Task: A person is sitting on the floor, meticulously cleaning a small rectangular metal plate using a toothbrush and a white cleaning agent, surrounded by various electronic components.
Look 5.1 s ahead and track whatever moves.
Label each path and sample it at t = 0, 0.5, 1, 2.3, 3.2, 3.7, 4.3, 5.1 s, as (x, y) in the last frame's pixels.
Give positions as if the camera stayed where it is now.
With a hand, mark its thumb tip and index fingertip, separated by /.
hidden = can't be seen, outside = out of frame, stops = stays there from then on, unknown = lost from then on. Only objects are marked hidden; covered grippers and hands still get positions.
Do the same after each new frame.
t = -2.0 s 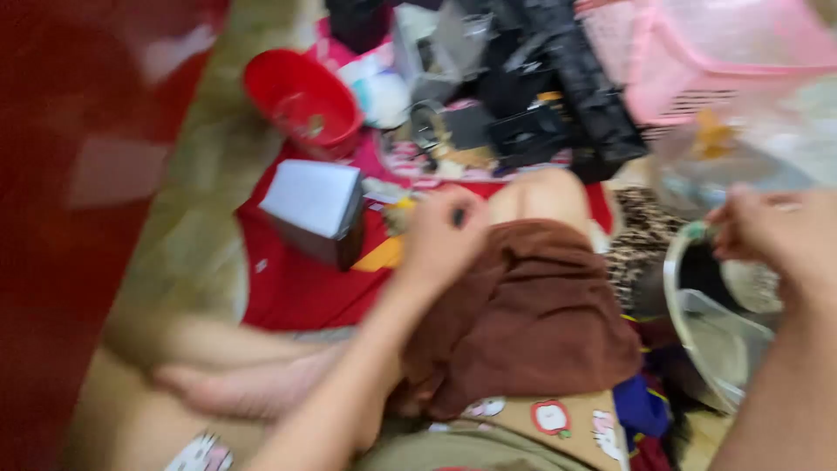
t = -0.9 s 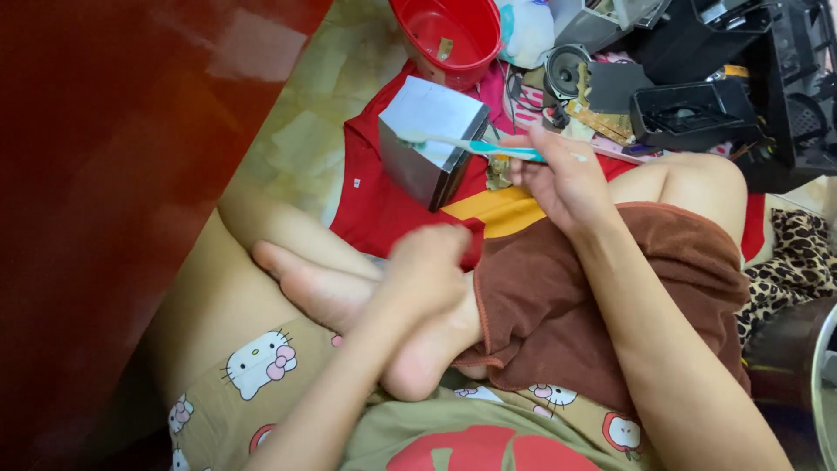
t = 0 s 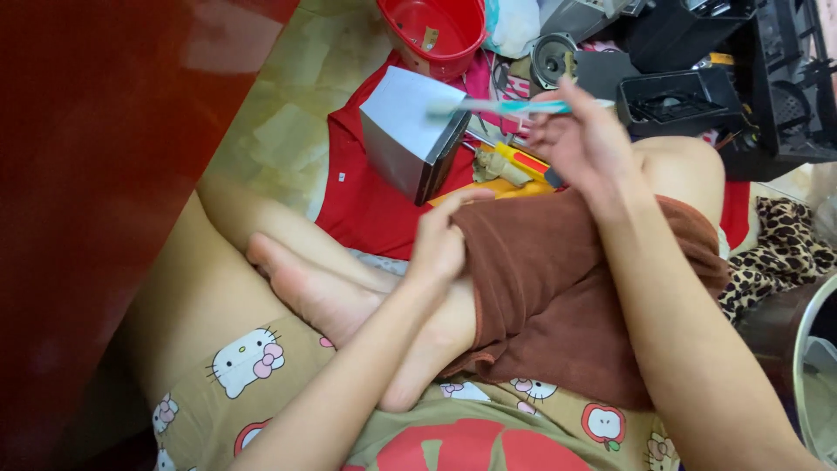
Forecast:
white and teal toothbrush: (513, 107) (497, 116) (528, 133) (529, 110) (521, 118) (564, 91) (563, 92) (486, 137)
silver and black speaker box with mesh grille: (413, 132) (413, 132) (413, 132) (413, 132) (413, 132) (413, 132) (428, 147) (417, 162)
left hand: (470, 221)/(490, 199) (456, 228)/(477, 222) (487, 195)/(490, 182) (475, 243)/(471, 239) (464, 242)/(467, 231) (431, 176)/(470, 111) (424, 171)/(462, 98) (406, 229)/(330, 145)
right hand: (569, 80)/(545, 98) (537, 86)/(519, 104) (571, 97)/(558, 100) (583, 85)/(563, 102) (573, 85)/(555, 107) (597, 101)/(585, 97) (605, 104)/(587, 100) (514, 136)/(517, 131)

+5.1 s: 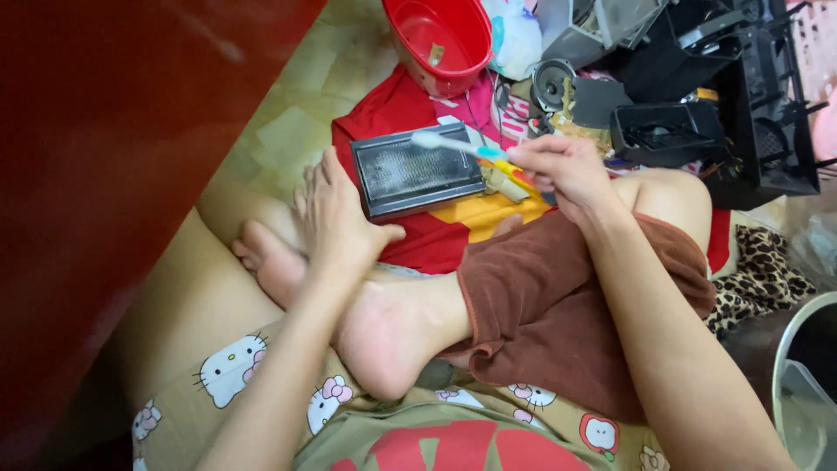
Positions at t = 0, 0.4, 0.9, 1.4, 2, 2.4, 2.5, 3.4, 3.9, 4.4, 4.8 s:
white and teal toothbrush: (487, 153) (491, 170) (507, 148) (465, 160) (481, 168) (525, 145) (510, 164) (522, 148) (516, 148) (507, 160) (507, 164)
left hand: (403, 237)/(334, 149) (475, 268)/(463, 272) (473, 262)/(444, 283) (480, 260)/(464, 277) (439, 247)/(435, 238) (456, 238)/(462, 261) (469, 220)/(479, 231) (418, 180)/(430, 193) (447, 225)/(438, 193) (493, 300)/(518, 271) (467, 304)/(485, 301)
right hand: (513, 154)/(516, 150) (520, 171)/(525, 163) (530, 155)/(538, 154) (496, 175)/(500, 162) (502, 168)/(502, 170) (537, 151)/(551, 155) (516, 169)/(535, 169) (523, 148)/(547, 160) (533, 155)/(544, 158) (512, 163)/(533, 161) (509, 167)/(531, 168)

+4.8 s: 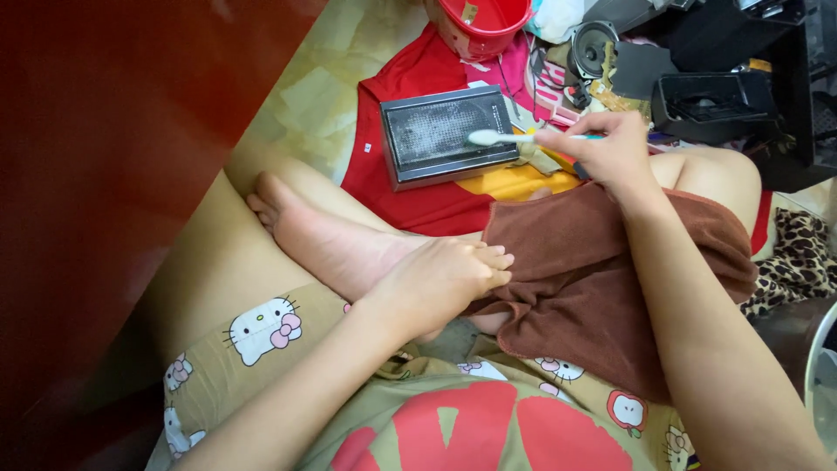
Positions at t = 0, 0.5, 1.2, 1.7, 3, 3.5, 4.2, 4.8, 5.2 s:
white and teal toothbrush: (536, 137) (548, 121) (551, 125) (535, 133) (544, 105) (538, 112) (515, 131) (456, 142) (562, 139)
left hand: (492, 280)/(511, 278) (465, 276)/(481, 255) (473, 275)/(487, 262) (464, 278)/(479, 262) (471, 277)/(484, 262) (474, 275)/(485, 267) (469, 270)/(480, 262) (472, 271)/(481, 263) (437, 229)/(438, 201)
right hand: (538, 140)/(562, 142) (557, 119)/(584, 128) (554, 126)/(586, 127) (540, 133)/(575, 132) (549, 104)/(595, 114) (544, 115)/(579, 121) (521, 135)/(559, 132) (457, 142)/(497, 146) (565, 141)/(602, 142)

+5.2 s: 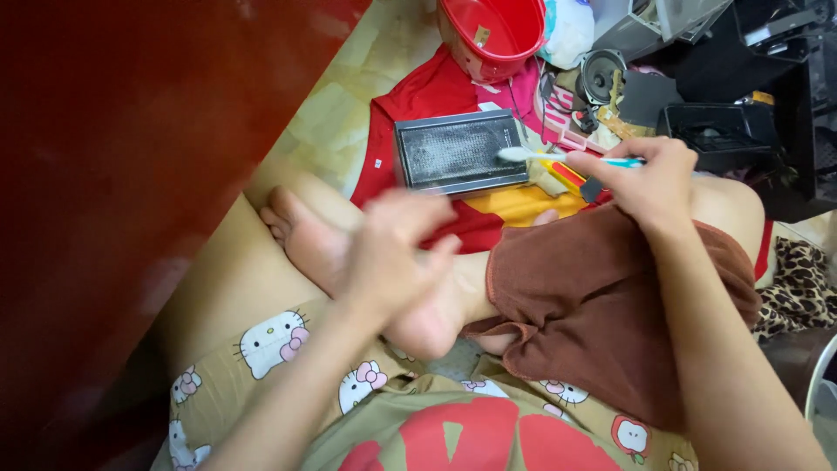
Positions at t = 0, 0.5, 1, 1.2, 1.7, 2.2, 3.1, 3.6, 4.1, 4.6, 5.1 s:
white and teal toothbrush: (570, 158) (497, 170) (567, 176) (574, 169) (572, 170) (555, 174) (591, 163) (576, 175) (576, 167) (535, 170) (540, 172)
silver and black speaker box with mesh grille: (460, 154) (460, 154) (463, 156) (464, 158) (466, 155) (484, 165) (496, 193) (496, 193) (490, 178) (486, 161) (489, 156)
left hand: (448, 243)/(450, 216) (391, 213)/(362, 106) (408, 217)/(402, 122) (412, 224)/(407, 132) (420, 227)/(408, 133) (432, 233)/(421, 146) (400, 240)/(369, 225) (426, 238)/(398, 208) (445, 240)/(404, 131) (439, 228)/(421, 134) (438, 227)/(420, 133)
right hand: (574, 161)/(608, 163) (502, 170)/(534, 163) (574, 180)/(589, 178) (582, 172)/(598, 164) (574, 170)/(595, 172) (554, 181)/(588, 184) (586, 167)/(665, 156) (569, 180)/(652, 171) (573, 166)/(616, 173) (529, 175)/(568, 166) (536, 178)/(571, 174)

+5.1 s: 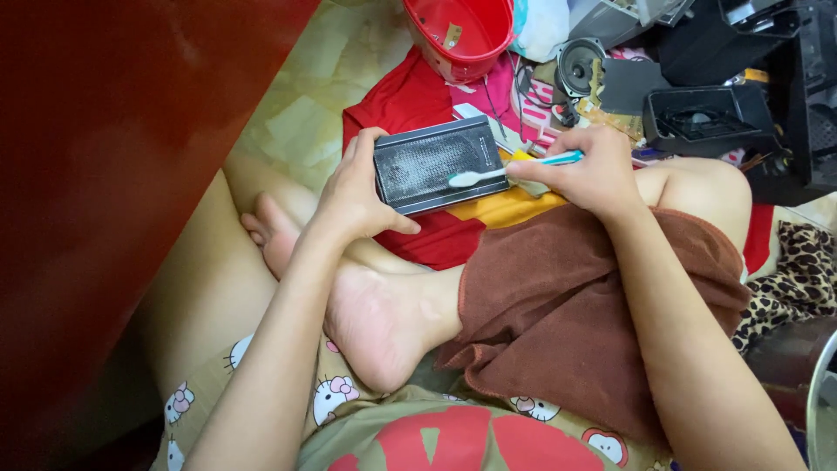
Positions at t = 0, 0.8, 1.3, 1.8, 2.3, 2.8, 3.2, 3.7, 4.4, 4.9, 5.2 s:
white and teal toothbrush: (515, 169) (521, 147) (530, 139) (545, 161) (522, 136) (462, 158) (479, 158) (495, 171) (513, 166) (537, 159) (533, 156)
right hand: (511, 176)/(548, 168) (513, 149)/(550, 151) (529, 139)/(563, 148) (545, 166)/(580, 173) (521, 138)/(548, 144) (464, 156)/(493, 144) (484, 154)/(512, 150) (499, 163)/(526, 160) (514, 165)/(545, 163) (537, 160)/(569, 165) (534, 160)/(560, 163)

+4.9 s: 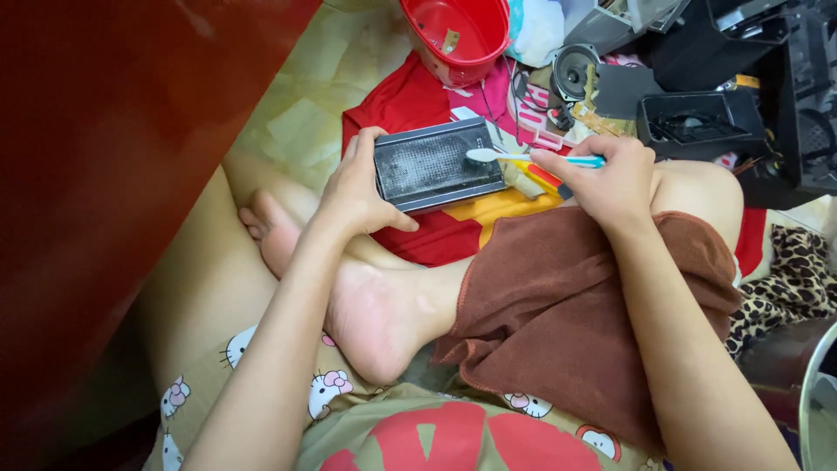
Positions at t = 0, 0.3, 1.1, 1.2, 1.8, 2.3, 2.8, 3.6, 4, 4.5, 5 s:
white and teal toothbrush: (536, 158) (533, 155) (571, 90) (568, 87) (518, 93) (518, 114) (491, 148) (505, 150) (484, 164) (540, 136) (558, 137)
right hand: (536, 159)/(567, 164) (533, 159)/(559, 162) (590, 117)/(597, 108) (587, 115)/(596, 104) (572, 130)/(564, 112) (583, 103)/(567, 123) (556, 97)/(510, 144) (561, 101)/(532, 144) (518, 114)/(502, 154) (598, 104)/(568, 132) (617, 98)/(593, 125)

